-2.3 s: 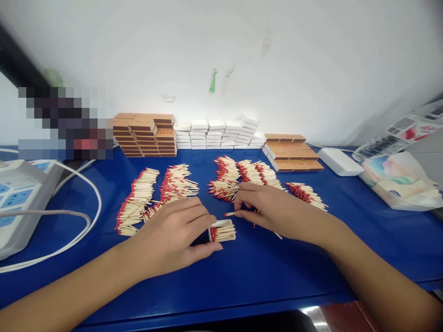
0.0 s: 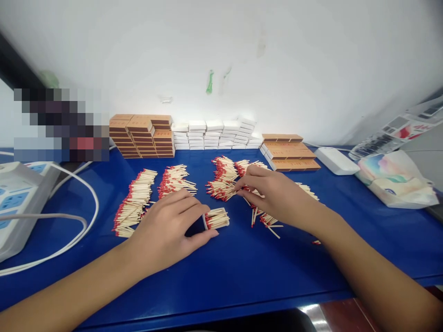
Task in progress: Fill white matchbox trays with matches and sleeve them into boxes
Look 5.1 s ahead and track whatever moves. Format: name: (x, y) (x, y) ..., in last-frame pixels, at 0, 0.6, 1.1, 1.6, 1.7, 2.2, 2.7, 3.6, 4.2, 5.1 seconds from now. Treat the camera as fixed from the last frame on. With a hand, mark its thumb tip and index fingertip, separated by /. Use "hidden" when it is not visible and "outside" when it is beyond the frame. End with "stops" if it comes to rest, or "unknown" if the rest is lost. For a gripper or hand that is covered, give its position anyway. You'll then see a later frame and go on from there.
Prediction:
red-tipped match: (234, 194) (234, 201) (233, 201) (216, 212) (215, 215) hidden hidden hidden hidden hidden
red-tipped match: hidden hidden hidden hidden hidden (231, 196) (225, 203) (225, 204) (215, 213) hidden
left hand: (215, 227)/(210, 215) (217, 229)/(210, 217) (216, 230)/(210, 216) (217, 228)/(211, 213) (216, 228)/(212, 211) (216, 228)/(212, 211) (215, 229)/(212, 214) (216, 230)/(212, 214) (214, 227)/(215, 198) (214, 227)/(215, 198)
right hand: (240, 190)/(236, 193) (237, 198)/(241, 205) (237, 198)/(238, 203) (223, 209)/(225, 212) (220, 212)/(220, 215) (237, 194)/(233, 199) (235, 198)/(234, 202) (230, 200)/(228, 204) (222, 212)/(224, 214) (234, 197)/(237, 203)

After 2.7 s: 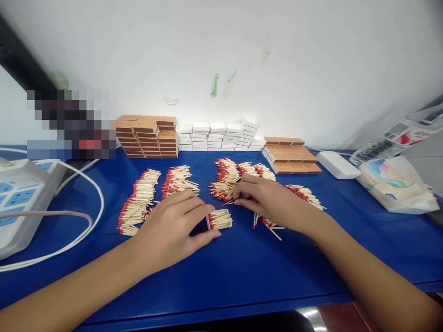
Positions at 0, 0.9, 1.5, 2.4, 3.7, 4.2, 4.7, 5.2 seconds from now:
red-tipped match: (228, 204) (227, 205) (217, 213) hidden hidden hidden hidden hidden
red-tipped match: hidden hidden hidden hidden (234, 196) (232, 200) (233, 202) (219, 212)
left hand: (218, 228)/(215, 213) (219, 229)/(215, 213) (217, 227)/(218, 198) (217, 227)/(219, 198) (218, 228)/(221, 194) stops
right hand: (237, 199)/(236, 202) (232, 201)/(230, 205) (225, 212)/(227, 214) (237, 197)/(239, 203) (241, 196)/(237, 200) (239, 195)/(240, 201) (238, 198)/(238, 202) (228, 208)/(229, 210)

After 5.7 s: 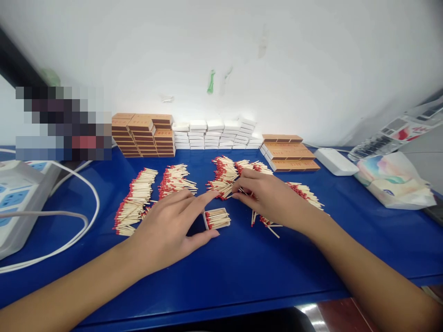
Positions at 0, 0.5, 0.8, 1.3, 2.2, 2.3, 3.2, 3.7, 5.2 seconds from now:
red-tipped match: (229, 195) (228, 198) (228, 198) (228, 197) (219, 208) (215, 212) hidden hidden hidden
red-tipped match: hidden hidden hidden hidden hidden hidden (229, 194) (229, 197) (215, 213)
right hand: (236, 193)/(235, 197) (234, 192)/(231, 197) (233, 194)/(227, 196) (233, 193)/(229, 199) (226, 204)/(229, 207) (223, 209)/(224, 211) (236, 192)/(232, 195) (233, 193)/(236, 200) (222, 212)/(223, 215)

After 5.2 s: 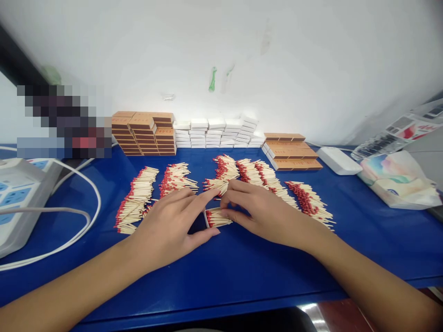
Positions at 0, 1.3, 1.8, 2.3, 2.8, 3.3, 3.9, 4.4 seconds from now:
white matchbox tray: (218, 218) (218, 217) (217, 218) (217, 216) (211, 214) (210, 215) (209, 215) (211, 218)
left hand: (215, 225)/(221, 191) (216, 225)/(215, 202) (218, 230)/(214, 224) (218, 229)/(214, 226) (215, 225)/(213, 221) (214, 224)/(218, 207) (214, 222)/(212, 203) (217, 229)/(215, 202)
right hand: (223, 211)/(224, 214) (229, 216)/(226, 219) (230, 219)/(231, 220) (229, 220)/(238, 217) (223, 218)/(226, 222) (222, 213)/(225, 217) (221, 212)/(222, 217) (226, 207)/(224, 210)

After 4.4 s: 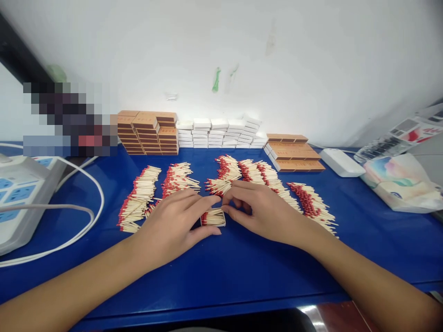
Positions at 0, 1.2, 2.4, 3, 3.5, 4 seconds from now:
white matchbox tray: (213, 218) (212, 218) (213, 221) (199, 193) (185, 169) (197, 172)
orange matchbox sleeve: (168, 131) (168, 131) (168, 131) (167, 131) (222, 162) (220, 171)
left hand: (219, 229)/(217, 202) (220, 226)/(210, 221) (209, 224)/(210, 217) (196, 198)/(193, 190) (186, 174)/(178, 167) (197, 181)/(189, 165)
right hand: (228, 207)/(226, 211) (227, 203)/(224, 209) (174, 131)/(186, 145) (175, 124)/(180, 137) (230, 158)/(241, 173) (227, 167)/(235, 184)

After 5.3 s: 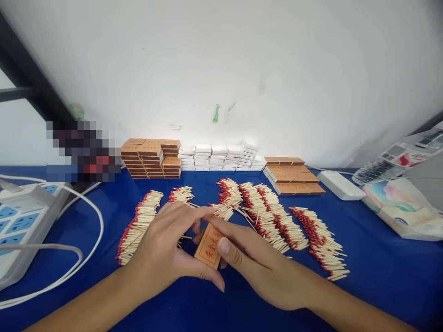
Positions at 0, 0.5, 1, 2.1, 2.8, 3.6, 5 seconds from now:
white matchbox tray: hidden (262, 172) (275, 168) hidden hidden hidden hidden
orange matchbox sleeve: (210, 246) (271, 170) (284, 167) (273, 156) stops
white matchbox tray: hidden hidden hidden (261, 156) (258, 161) (214, 235) (215, 240)
left hand: (226, 288)/(217, 212) (206, 228)/(214, 232) (213, 242)/(218, 246) (211, 242)/(218, 242) (212, 245)/(215, 249) (210, 234)/(203, 215) (214, 248)/(205, 238)
right hand: (214, 247)/(193, 238) (272, 163)/(266, 162) (281, 169)/(288, 168) (269, 160)/(276, 159) (262, 160)/(259, 162) (220, 241)/(224, 245) (223, 236)/(225, 241)

